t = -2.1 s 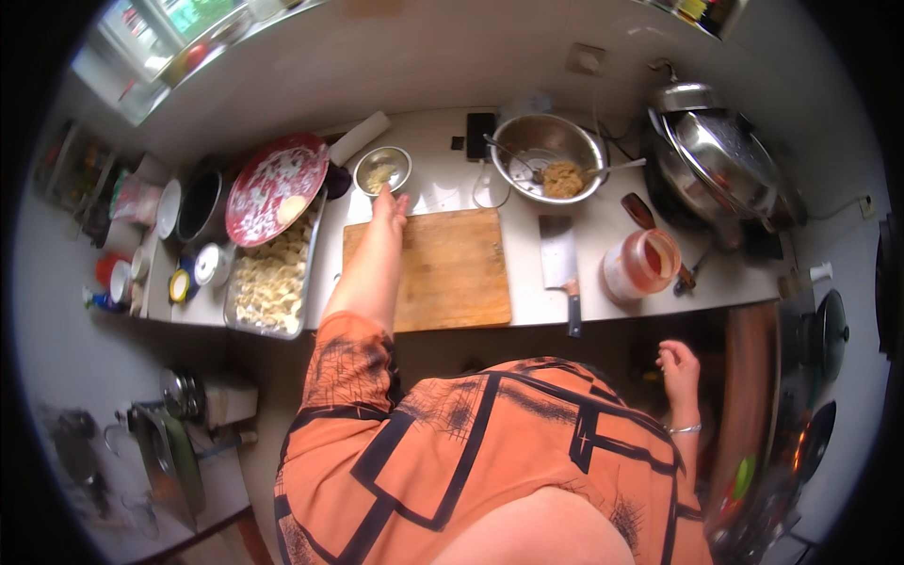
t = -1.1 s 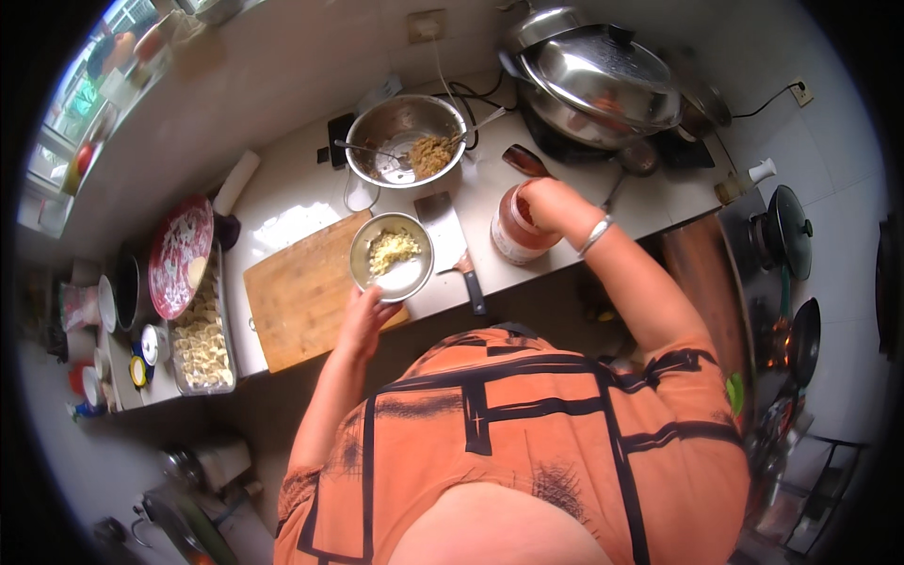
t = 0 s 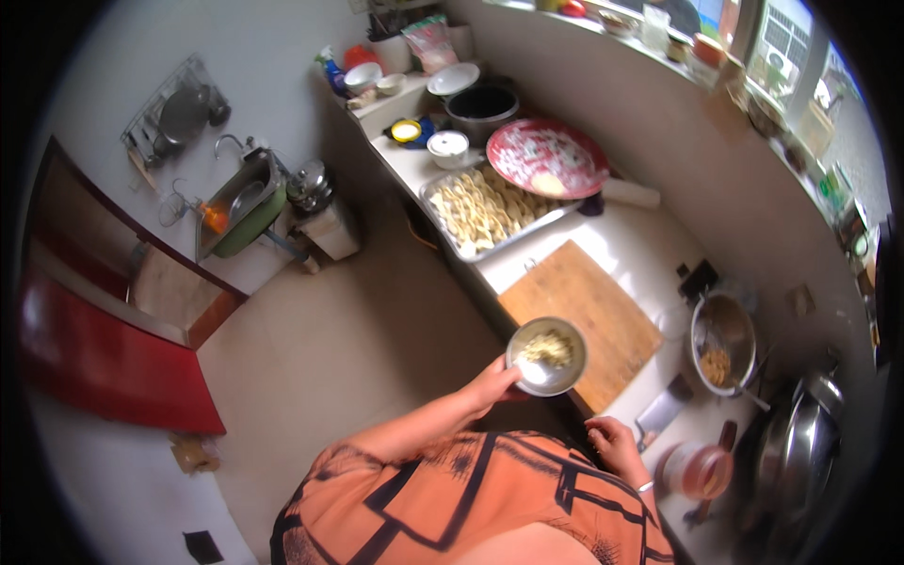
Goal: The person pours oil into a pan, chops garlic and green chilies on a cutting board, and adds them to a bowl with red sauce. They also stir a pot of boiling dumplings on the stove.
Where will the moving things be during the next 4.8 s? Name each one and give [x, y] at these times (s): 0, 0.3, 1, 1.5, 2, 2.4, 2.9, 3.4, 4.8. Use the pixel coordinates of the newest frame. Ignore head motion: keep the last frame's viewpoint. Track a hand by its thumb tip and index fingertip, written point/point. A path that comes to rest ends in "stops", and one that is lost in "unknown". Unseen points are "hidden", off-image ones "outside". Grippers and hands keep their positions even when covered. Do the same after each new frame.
small steel bowl of garlic: [547, 356] [422, 328] [347, 365] [351, 376] [344, 409] [340, 413] [363, 357] [443, 301] [635, 401]
metal spoon: hidden hidden hidden hidden hidden [533, 35] [590, 134] [520, 399] [730, 522]
left hand: [524, 373]/[530, 356] [407, 350]/[409, 345] [343, 392]/[347, 387] [348, 403]/[350, 393] [341, 437]/[341, 424] [339, 442]/[339, 429] [350, 385]/[353, 372] [410, 305]/[427, 296] [617, 384]/[621, 386]
right hand: [593, 433]/[590, 425] [530, 364]/[527, 357] [506, 247]/[503, 243] [498, 111]/[495, 110] [541, 26]/[540, 26] [530, 38]/[537, 37] [628, 57]/[615, 63] [488, 426]/[523, 408] [740, 539]/[734, 534]

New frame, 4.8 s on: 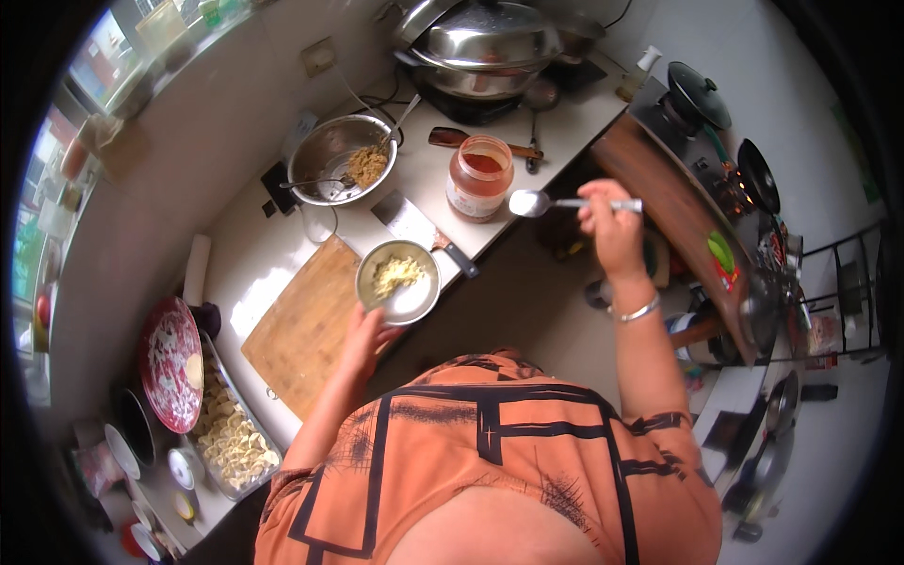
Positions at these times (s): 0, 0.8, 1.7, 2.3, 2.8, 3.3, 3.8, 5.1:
small steel bowl of garlic: [397, 282] [411, 244] [430, 212] stops
metal spoon: [565, 203] [485, 157] [522, 152] [481, 173] [511, 138] [499, 161] [498, 165] [454, 193]
left hand: [380, 311]/[381, 296] [404, 286]/[395, 281] [412, 249]/[408, 244] [416, 250]/[407, 246] [416, 251]/[401, 243] [417, 254]/[407, 247] [417, 256]/[409, 248] [423, 252]/[417, 248]
right hand: [593, 193]/[581, 197] [492, 147]/[493, 152] [545, 135]/[541, 143] [500, 156]/[496, 163] [532, 130]/[528, 134] [495, 157]/[495, 159] [495, 157]/[495, 163] [474, 188]/[474, 185]

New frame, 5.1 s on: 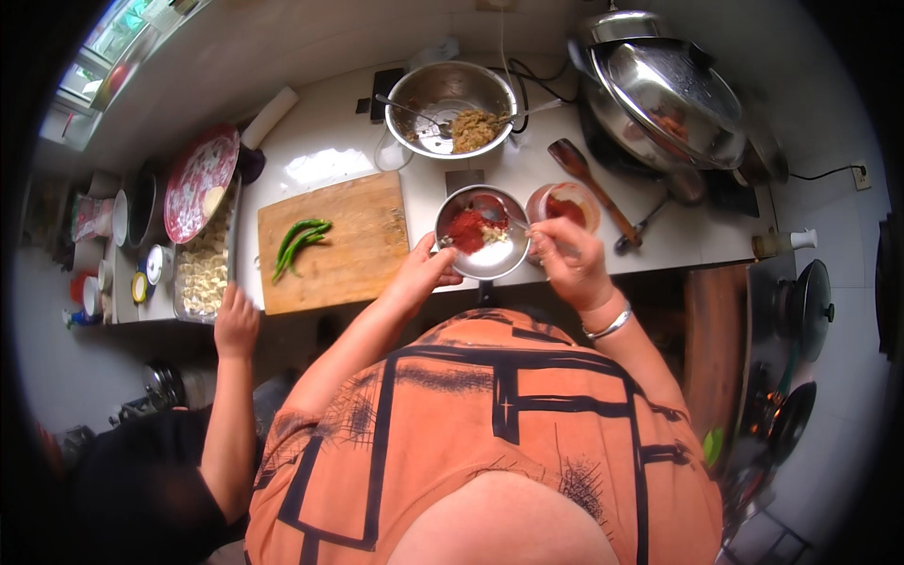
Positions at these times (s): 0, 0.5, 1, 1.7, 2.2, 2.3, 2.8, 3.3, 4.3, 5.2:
small steel bowl of garlic: [482, 232] [449, 230] [435, 204] [498, 196] [530, 195] stops
metal spoon: [517, 223] [608, 218] [592, 229] [635, 218] [695, 207] [703, 216] [533, 238] [429, 184] stops
jar of red chili powder: [562, 216] [562, 216] [562, 216] [581, 224] [626, 218] stops
black-handled cleaver: [484, 290] [484, 290] [484, 290] [484, 290] [484, 290] [484, 290] [484, 290] [474, 221] [319, 238] [323, 240]
bunch of green chilies: [298, 243] [298, 243] [298, 243] [298, 243] [298, 243] [298, 243] [315, 229] [316, 235] [321, 237] [324, 232]
left hand: [453, 251]/[456, 240] [422, 251]/[425, 245] [420, 229]/[420, 224] [483, 215]/[478, 217] [499, 222]/[486, 215] [455, 231]/[453, 219] [315, 244]/[310, 220] [321, 253]/[307, 226] [328, 255]/[315, 246] [324, 261]/[318, 250]
right hand: [535, 237]/[536, 234] [629, 224]/[623, 227] [591, 234]/[611, 215] [617, 224]/[607, 210] [680, 197]/[671, 195] [696, 204]/[685, 204] [596, 252]/[583, 245] [485, 249]/[496, 240] [352, 265]/[354, 256] [356, 266]/[358, 256]

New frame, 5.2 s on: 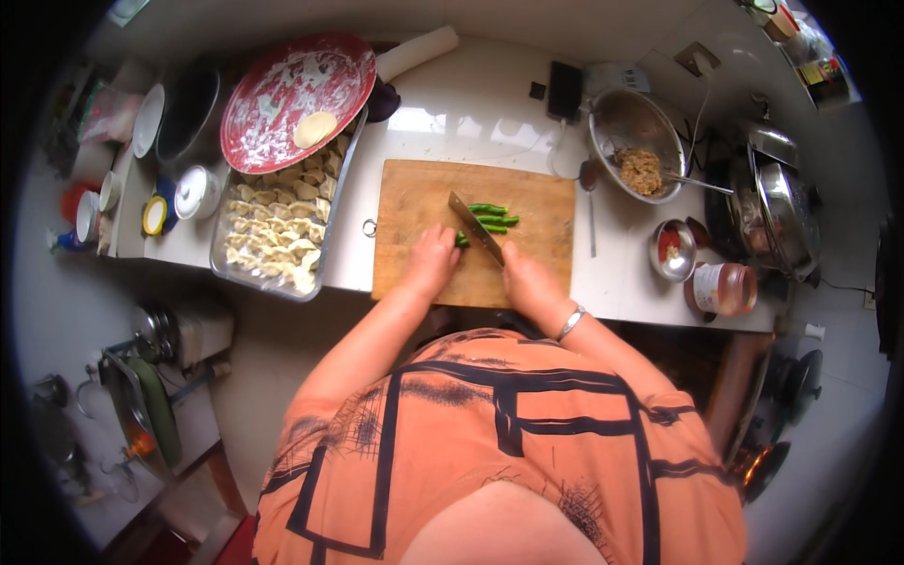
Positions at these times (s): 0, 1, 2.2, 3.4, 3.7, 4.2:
black-handled cleaver: [476, 229] [519, 215] [506, 206] [499, 205] stops
left hand: [455, 249]/[452, 235] [494, 245]/[486, 198] [496, 238]/[490, 230] stops
right hand: [507, 269]/[511, 259] [532, 263]/[535, 253] [534, 259]/[532, 245] [527, 256]/[527, 243] [529, 251]/[530, 239] [526, 248]/[526, 235]

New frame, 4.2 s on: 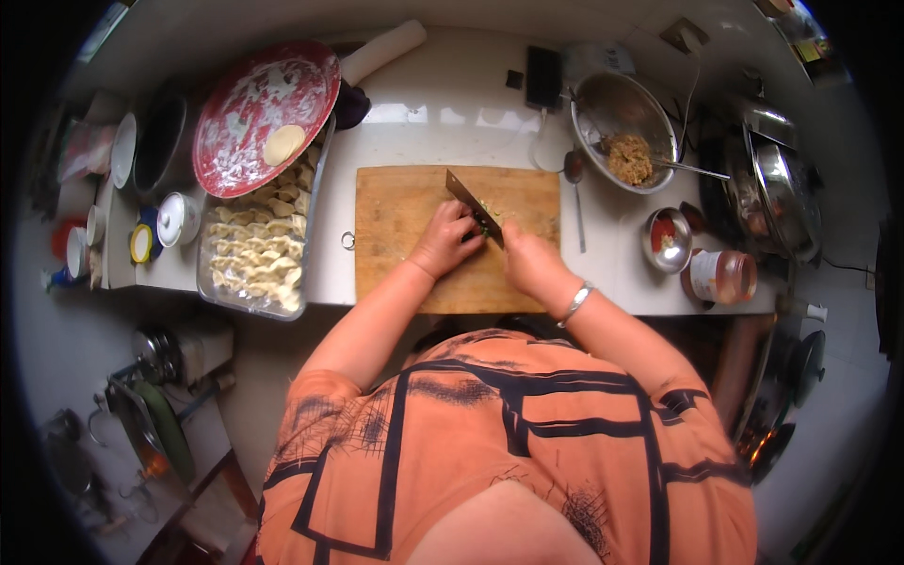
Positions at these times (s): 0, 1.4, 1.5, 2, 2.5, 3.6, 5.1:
black-handled cleaver: [475, 208] [465, 211] [466, 211] [469, 211] [465, 211] [440, 209] [460, 204]
bunch of green chilies: [482, 226] [480, 217] [481, 218] [480, 222] [480, 217] [457, 205] [468, 221]
left hand: [478, 238]/[473, 231] [473, 244]/[463, 235] [473, 245]/[463, 236] [474, 245]/[464, 236] [473, 244]/[464, 236] [445, 234]/[437, 227] [463, 248]/[453, 239]
right hand: [510, 249]/[511, 235] [511, 249]/[507, 235] [510, 249]/[505, 234] [513, 249]/[511, 235] [505, 251]/[503, 239] [460, 237]/[460, 230] [500, 245]/[502, 236]

